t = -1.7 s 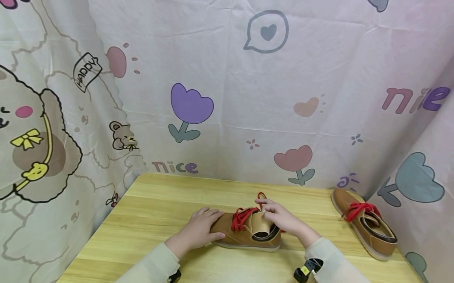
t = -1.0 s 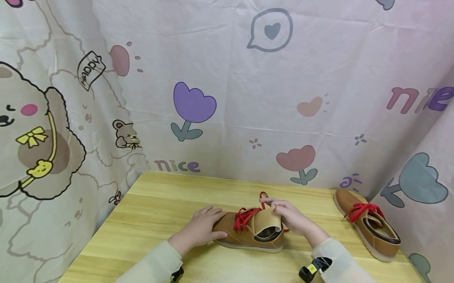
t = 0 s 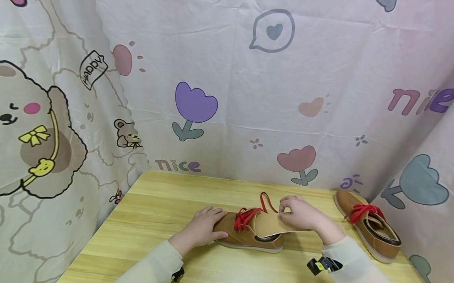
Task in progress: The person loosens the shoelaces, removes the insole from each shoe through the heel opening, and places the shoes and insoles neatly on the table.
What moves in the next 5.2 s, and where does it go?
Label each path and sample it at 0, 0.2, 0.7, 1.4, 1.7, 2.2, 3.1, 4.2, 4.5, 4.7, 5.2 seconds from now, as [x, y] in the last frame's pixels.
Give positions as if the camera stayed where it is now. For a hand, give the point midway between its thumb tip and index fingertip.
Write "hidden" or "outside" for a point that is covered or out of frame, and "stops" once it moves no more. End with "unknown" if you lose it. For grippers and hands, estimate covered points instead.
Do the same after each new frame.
tan insole: [279, 222] [279, 223] [284, 224] [279, 225] [284, 224] [294, 225] [302, 221] [300, 215] [300, 217] [301, 219] [299, 221]
right hand: [277, 219] [277, 219] [286, 218] [273, 218] [278, 218] [290, 218] [297, 213] [301, 208] [303, 210] [304, 211] [306, 217]

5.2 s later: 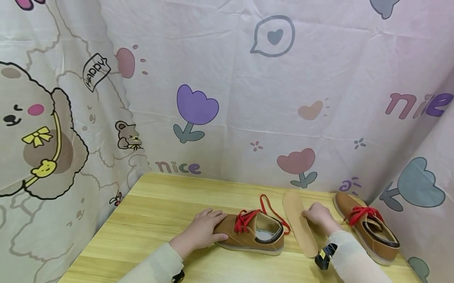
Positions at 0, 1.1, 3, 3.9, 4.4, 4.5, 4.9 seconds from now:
right hand: [306, 219] [303, 216] [277, 229] [277, 231] [277, 232] [276, 232] [275, 236]

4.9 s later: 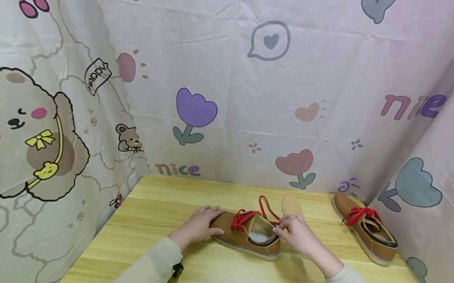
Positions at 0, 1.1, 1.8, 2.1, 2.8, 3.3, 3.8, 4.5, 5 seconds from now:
left hand: [219, 223] [218, 224] [224, 226] [226, 220] [228, 226] [230, 229] [228, 225] [225, 221] [225, 221]
right hand: [273, 236] [264, 229] [264, 234] [262, 238] [258, 231] [256, 233] [253, 237] [249, 239] [249, 239]

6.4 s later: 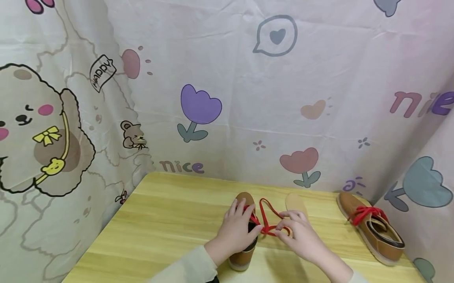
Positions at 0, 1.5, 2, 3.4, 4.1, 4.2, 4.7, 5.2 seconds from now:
brown shoe with red laces: [243, 231] [222, 225] [206, 223] [169, 215] [155, 210] [154, 210] [148, 208] [142, 207]
left hand: [255, 217] [231, 219] [213, 216] [174, 208] [161, 205] [159, 205] [151, 203] [144, 202]
right hand: [272, 236] [293, 233] [303, 232] [339, 228] [351, 221] [352, 221] [360, 219] [366, 217]

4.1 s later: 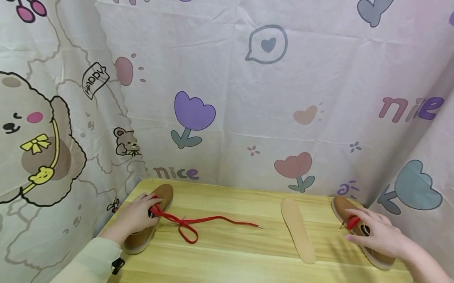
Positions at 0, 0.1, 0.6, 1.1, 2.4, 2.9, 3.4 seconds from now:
brown shoe with red laces: [148, 218] [147, 218] [140, 216] [134, 215] stops
left hand: [154, 212] [152, 212] [144, 210] [137, 209] [147, 203] [162, 205] [175, 211]
right hand: [345, 225] [346, 224] [354, 223] [360, 220] stops

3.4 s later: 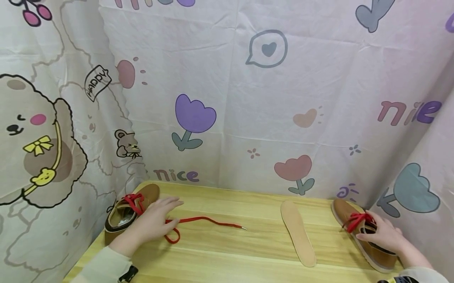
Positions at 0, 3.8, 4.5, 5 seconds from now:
brown shoe with red laces: [365, 235] [355, 237] [340, 233] [324, 232]
left hand: [175, 213] [218, 232] [221, 233] unknown
right hand: [362, 224] [354, 230] [337, 225] [322, 226]

